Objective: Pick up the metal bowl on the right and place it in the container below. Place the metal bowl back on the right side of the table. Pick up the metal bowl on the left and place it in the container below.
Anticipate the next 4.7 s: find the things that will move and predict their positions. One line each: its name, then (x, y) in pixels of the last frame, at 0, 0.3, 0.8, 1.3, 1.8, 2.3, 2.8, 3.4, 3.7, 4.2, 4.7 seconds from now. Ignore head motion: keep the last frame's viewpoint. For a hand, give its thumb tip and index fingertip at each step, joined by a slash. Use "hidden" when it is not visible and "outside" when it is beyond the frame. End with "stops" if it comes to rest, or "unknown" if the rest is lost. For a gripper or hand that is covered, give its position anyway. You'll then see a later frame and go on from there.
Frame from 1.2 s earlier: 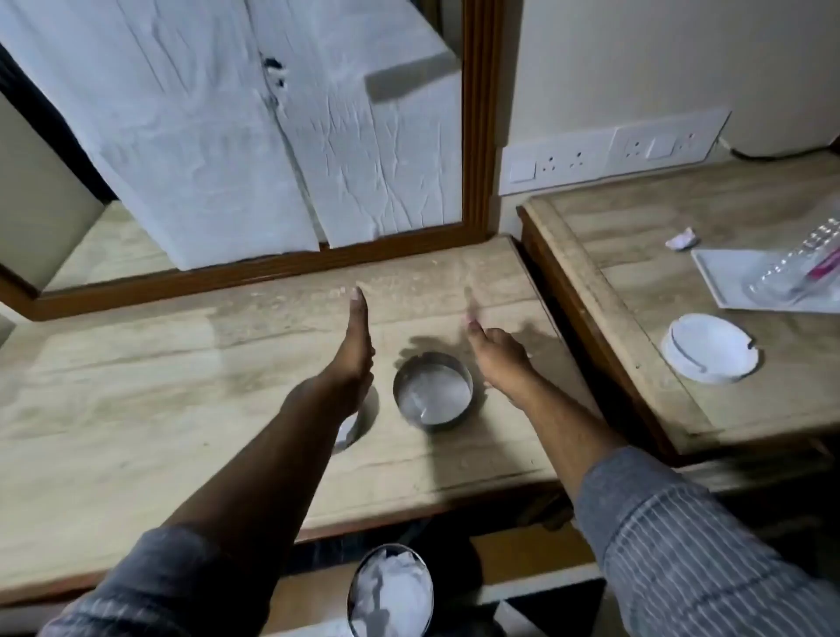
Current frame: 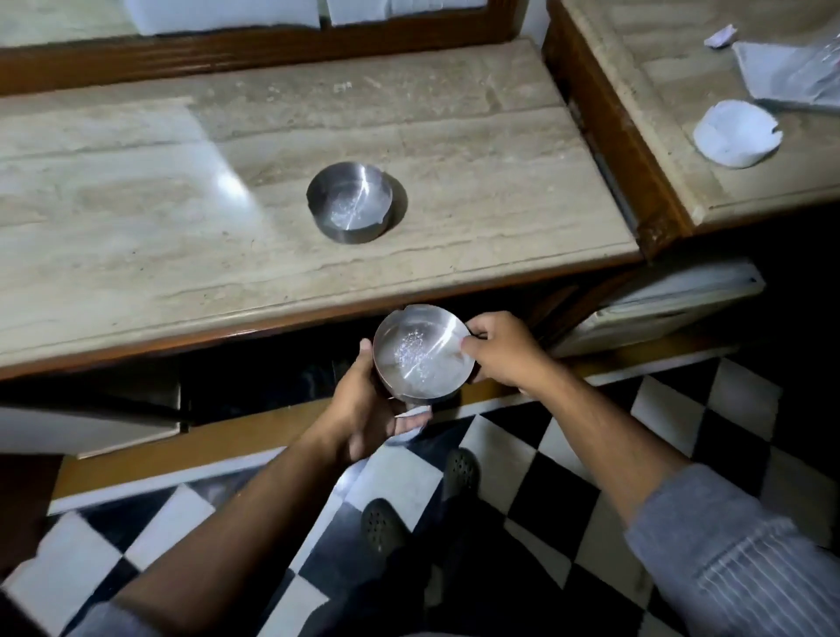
round steel bowl (ashtray): (424, 353) (389, 372) (394, 392) (404, 391) (398, 389) (404, 389) (409, 404) (430, 313) (460, 219) (474, 186) (470, 180)
left hand: (366, 336)/(413, 358) (347, 357)/(417, 380) (398, 368)/(405, 373) (415, 414)/(393, 371) (404, 409)/(381, 367) (417, 405)/(403, 369) (368, 399)/(377, 399) (374, 346)/(393, 328) (421, 218)/(433, 216) (457, 140)/(486, 150) (397, 114)/(398, 112)
right hand: (469, 345)/(466, 353) (420, 365)/(429, 378) (425, 359)/(419, 355) (399, 428)/(402, 390) (394, 423)/(402, 369) (420, 399)/(406, 388) (426, 399)/(421, 394) (466, 332)/(453, 326) (503, 205)/(496, 219) (525, 170)/(516, 176) (486, 125)/(485, 124)

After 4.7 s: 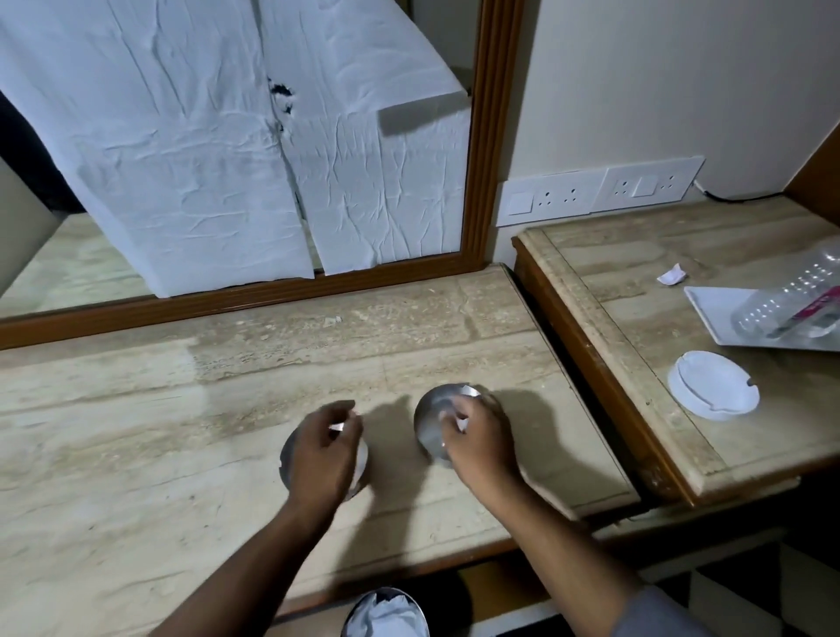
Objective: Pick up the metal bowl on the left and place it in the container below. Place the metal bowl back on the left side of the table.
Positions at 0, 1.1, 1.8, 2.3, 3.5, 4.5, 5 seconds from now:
round steel bowl (ashtray): (446, 418) (463, 419) stops
round steel bowl (ashtray): (324, 461) (286, 580) outside (380, 633) outside outside (341, 544)
left hand: (357, 417)/(360, 408) (230, 561)/(299, 580) outside outside/(369, 589) outside/(393, 611) outside (284, 565)/(307, 558)
right hand: (445, 413)/(446, 404) (338, 579)/(330, 607) (420, 610)/(406, 612) outside/(404, 592) outside outside (388, 549)/(387, 561)

